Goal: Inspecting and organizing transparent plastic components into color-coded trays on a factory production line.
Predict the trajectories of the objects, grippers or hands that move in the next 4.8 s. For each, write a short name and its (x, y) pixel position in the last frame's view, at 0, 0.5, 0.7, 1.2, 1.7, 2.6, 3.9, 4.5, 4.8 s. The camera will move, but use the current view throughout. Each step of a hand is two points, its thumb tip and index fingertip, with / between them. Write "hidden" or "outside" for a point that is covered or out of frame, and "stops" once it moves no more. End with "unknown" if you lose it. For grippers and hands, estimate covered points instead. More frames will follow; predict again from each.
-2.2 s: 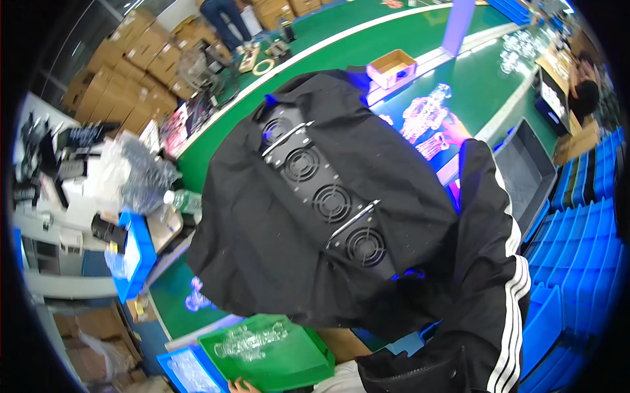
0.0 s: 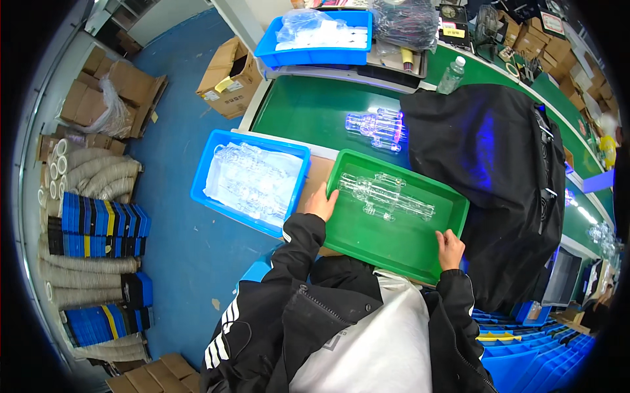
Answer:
clear plastic toy gun shell: (382, 128) (382, 128) (382, 128) (382, 128) (382, 128) (379, 120) (423, 212) (426, 215) (429, 212)
left hand: (336, 192)/(327, 193) (334, 193)/(326, 192) (334, 193)/(325, 192) (334, 193)/(325, 192) (347, 147)/(339, 139) (369, 123)/(368, 129) (393, 254)/(399, 202) (398, 250)/(404, 205) (402, 216)/(401, 198)
right hand: (440, 234)/(446, 243) (440, 232)/(446, 242) (440, 233)/(446, 242) (440, 233)/(445, 242) (441, 232)/(446, 242) (439, 233)/(443, 242) (446, 240)/(463, 210) (447, 242)/(465, 211) (442, 230)/(463, 204)

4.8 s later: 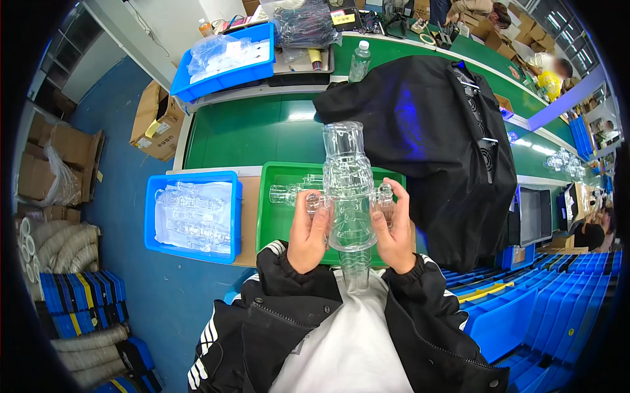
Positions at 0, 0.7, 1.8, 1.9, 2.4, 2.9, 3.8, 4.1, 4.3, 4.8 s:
clear plastic toy gun shell: (349, 201) (353, 198) (352, 211) (353, 202) (344, 200) (339, 197) (369, 191) (392, 208) (390, 214) (385, 211)
left hand: (326, 212)/(321, 196) (323, 201)/(326, 190) (336, 225)/(334, 201) (335, 224)/(332, 202) (320, 205)/(319, 192) (313, 200)/(314, 188) (353, 259)/(368, 231) (352, 242)/(358, 210) stops
right hand: (371, 215)/(387, 183) (393, 185)/(383, 186) (380, 191)/(372, 180) (379, 192)/(377, 177) (366, 202)/(372, 181) (362, 200)/(365, 179) (414, 186)/(409, 169) (439, 172)/(440, 146) (428, 178)/(436, 151) (423, 183)/(431, 161)

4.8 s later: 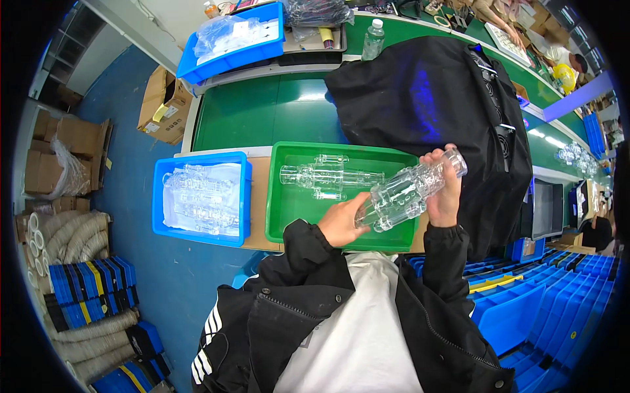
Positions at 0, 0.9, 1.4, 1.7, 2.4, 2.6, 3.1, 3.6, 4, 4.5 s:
green plastic tray: (342, 196) (342, 196) (342, 196) (342, 196) (324, 197) (272, 195) (187, 199) (189, 200) (196, 192) (195, 196)
clear plastic toy gun shell: (328, 177) (332, 176) (333, 177) (331, 179) (318, 171) (263, 163) (185, 181) (186, 182) (195, 182) hidden
clear plastic toy gun shell: (402, 195) (365, 218) (362, 215) (360, 207) (350, 219) (300, 220) (203, 216) (202, 218) (194, 210) hidden
left hand: (363, 225)/(370, 195) (323, 197)/(329, 171) (322, 195)/(330, 171) (312, 202)/(307, 172) (255, 229)/(248, 216) (206, 226)/(200, 214) (147, 222)/(143, 216) (151, 224)/(146, 217) (142, 222)/(135, 219) (227, 173)/(228, 162)
right hand: (442, 167)/(450, 145) (402, 230)/(406, 211) (400, 225)/(401, 209) (403, 221)/(403, 202) (420, 213)/(426, 190) (383, 215)/(388, 182) (245, 211)/(243, 179) (240, 212)/(240, 182) (268, 219)/(269, 198) (483, 313)/(495, 314)

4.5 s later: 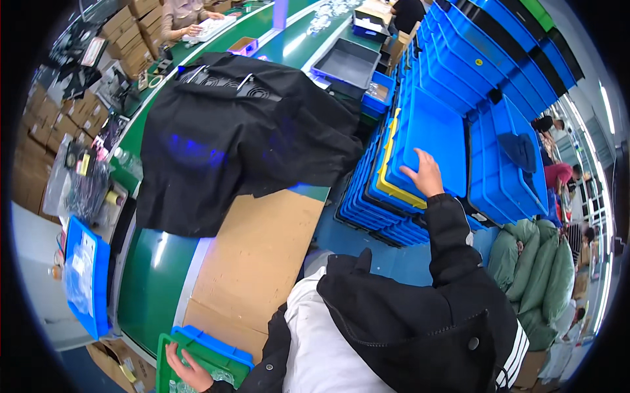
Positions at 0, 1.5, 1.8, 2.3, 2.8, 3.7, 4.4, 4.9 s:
blue plastic tray: (433, 142) (225, 243) (238, 249) (240, 256) (247, 263) stops
left hand: (185, 351)/(175, 345) (159, 341)/(166, 321) (218, 333)/(202, 321) (233, 321)/(219, 319) (237, 323)/(225, 323) (236, 317)/(226, 319) stops
right hand: (405, 164)/(412, 151) (323, 225)/(320, 221) (299, 203)/(293, 201) (283, 204)/(268, 195) (288, 212)/(277, 193) stops

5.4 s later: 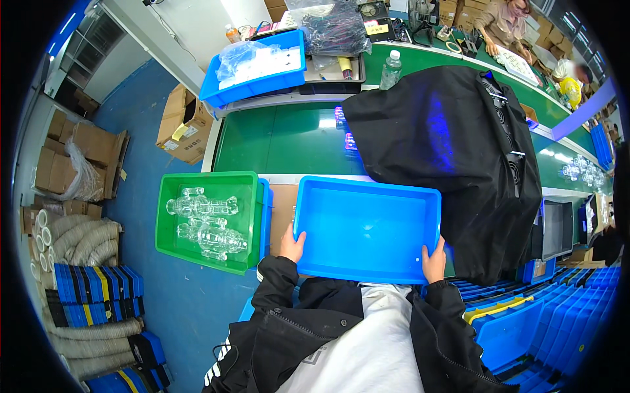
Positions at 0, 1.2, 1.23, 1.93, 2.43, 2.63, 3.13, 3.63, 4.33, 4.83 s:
left hand: (302, 234)/(296, 225) (302, 234)/(297, 224) (302, 234)/(297, 224) (294, 232)/(289, 222) (294, 231)/(287, 220) (292, 231)/(285, 220) (300, 234)/(295, 225) (301, 232)/(295, 224) (318, 206)/(306, 191) (343, 130)/(338, 130)

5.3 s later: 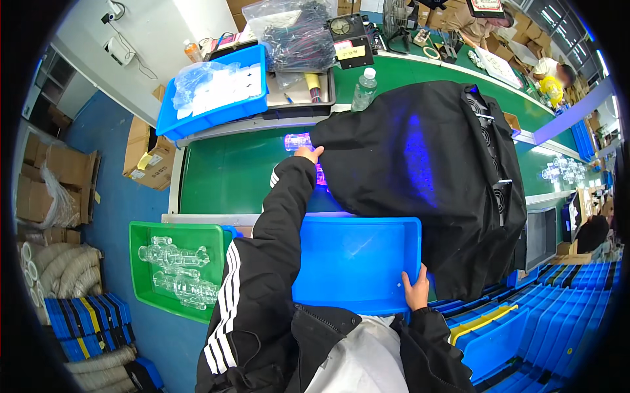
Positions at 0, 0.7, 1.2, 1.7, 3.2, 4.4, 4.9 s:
clear plastic toy gun shell: (302, 143) (294, 140) (275, 203) (375, 319) hidden hidden hidden
clear plastic toy gun shell: hidden hidden hidden (580, 216) (508, 154) stops
left hand: (321, 149)/(311, 154) (286, 131)/(292, 133) (262, 230)/(253, 227) (342, 321)/(344, 313) (308, 319)/(309, 312) (308, 308)/(302, 305) (315, 289)/(311, 282)
right hand: (406, 275)/(419, 264) (406, 273)/(419, 262) (402, 278)/(413, 257) (422, 282)/(413, 266) (512, 157)/(510, 161) (515, 176)/(518, 177) (534, 178)/(544, 176)

